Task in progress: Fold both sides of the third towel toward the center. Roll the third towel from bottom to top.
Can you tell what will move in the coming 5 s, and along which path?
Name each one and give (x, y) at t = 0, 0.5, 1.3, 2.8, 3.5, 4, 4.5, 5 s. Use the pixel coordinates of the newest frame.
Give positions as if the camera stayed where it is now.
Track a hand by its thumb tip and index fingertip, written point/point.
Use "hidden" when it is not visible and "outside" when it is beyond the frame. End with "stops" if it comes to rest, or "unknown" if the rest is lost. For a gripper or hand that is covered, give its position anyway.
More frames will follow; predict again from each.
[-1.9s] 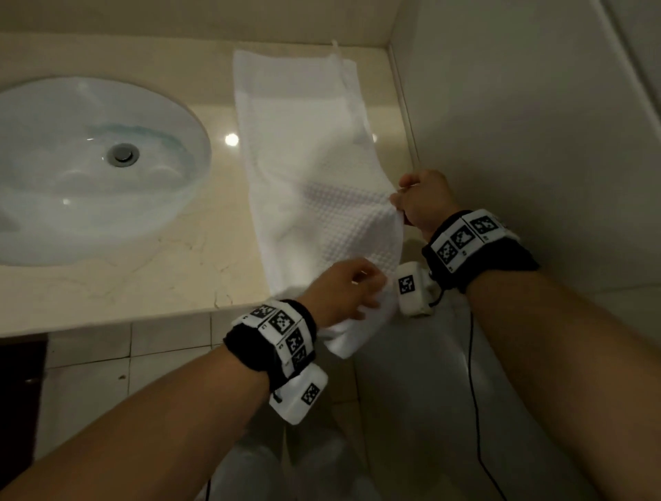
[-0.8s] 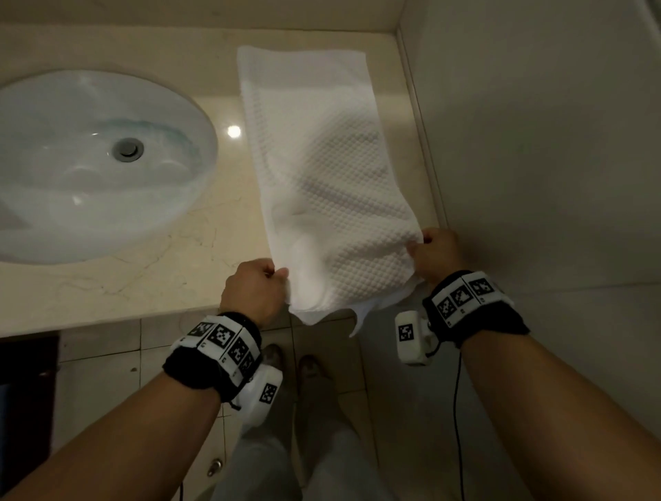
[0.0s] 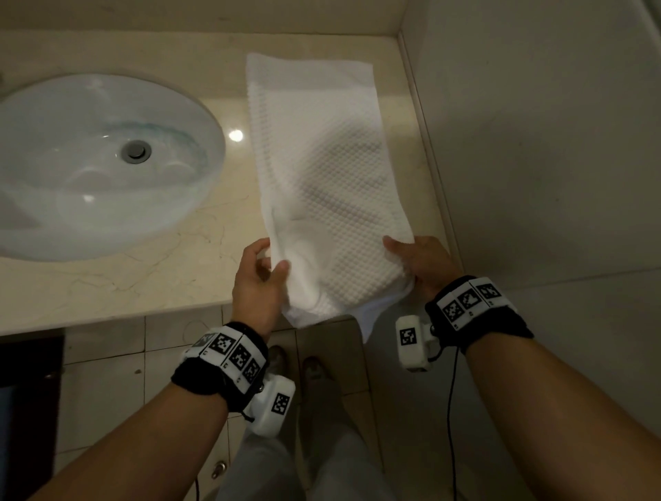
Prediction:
white waffle-textured towel: (327, 191) (327, 192) (327, 187) (320, 176) (317, 171) (317, 171) (326, 196) (336, 261)
left hand: (284, 258)/(276, 246) (273, 266)/(271, 268) (257, 238)/(258, 238) (251, 55)/(254, 59) (245, 74)/(233, 76) (267, 234)/(276, 233) (312, 321)/(301, 303) (300, 334)/(300, 324)
right hand: (384, 239)/(380, 246) (392, 237)/(389, 240) (393, 214)/(401, 217) (349, 41)/(363, 52) (356, 80)/(367, 79) (415, 238)/(414, 239) (379, 310)/(391, 289) (375, 333)/(385, 321)

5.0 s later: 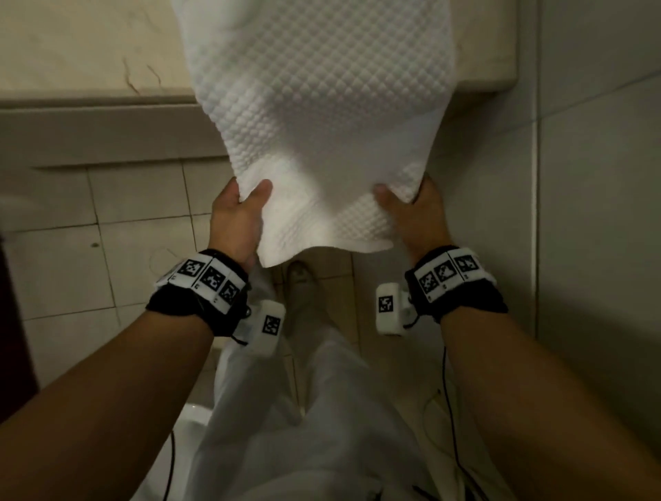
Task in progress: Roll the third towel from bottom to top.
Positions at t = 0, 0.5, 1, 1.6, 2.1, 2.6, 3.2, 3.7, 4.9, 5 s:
white waffle-textured towel: (325, 93) (334, 151) (327, 147) (328, 148) (322, 146) (321, 154) (309, 144) (291, 134) (296, 74) (299, 74)
left hand: (267, 185)/(267, 173) (237, 229)/(252, 213) (243, 210)/(240, 211) (201, 192)/(204, 184) (233, 217)/(204, 170) (165, 149)/(166, 138) (198, 170)/(161, 152) (133, 92)/(125, 81) outside (143, 29)/outside
right hand: (374, 188)/(388, 177) (434, 203)/(461, 165) (422, 211)/(435, 187) (455, 185)/(454, 155) (408, 201)/(421, 172) (428, 139)/(439, 153) (416, 108)/(408, 107) (385, 145)/(403, 101) outside outside

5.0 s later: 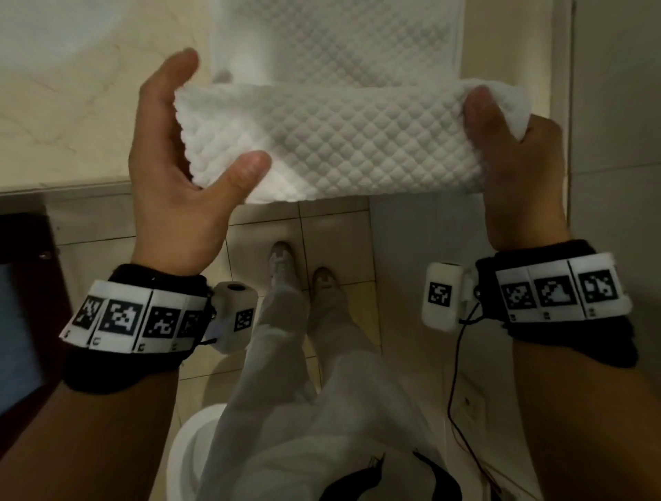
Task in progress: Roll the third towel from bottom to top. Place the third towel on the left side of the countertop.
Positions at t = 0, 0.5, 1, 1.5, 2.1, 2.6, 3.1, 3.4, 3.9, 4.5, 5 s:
white waffle-textured towel: (349, 129) (332, 88) (318, 23) outside outside (384, 3) outside outside outside hidden hidden
left hand: (263, 148)/(210, 86) (251, 106)/(204, 30) outside (247, 5)/outside outside outside outside outside outside unknown
right hand: (475, 92)/(454, 101) (424, 118)/(451, 72) (420, 102)/outside outside (466, 25)/outside (471, 4)/(493, 27) (409, 48)/outside outside outside unknown

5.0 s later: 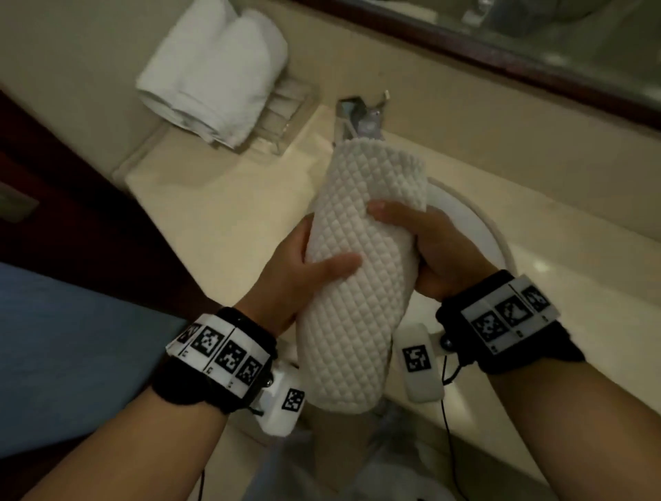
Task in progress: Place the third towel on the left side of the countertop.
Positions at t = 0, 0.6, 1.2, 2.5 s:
white waffle-textured towel: (359, 274) (206, 64) outside (167, 10)
left hand: (360, 257)/(344, 214) (122, 98)/(148, 109) (136, 20)/(140, 26) (83, 32)/(129, 66)
right hand: (366, 209)/(356, 201) (235, 17)/(245, 27) outside outside

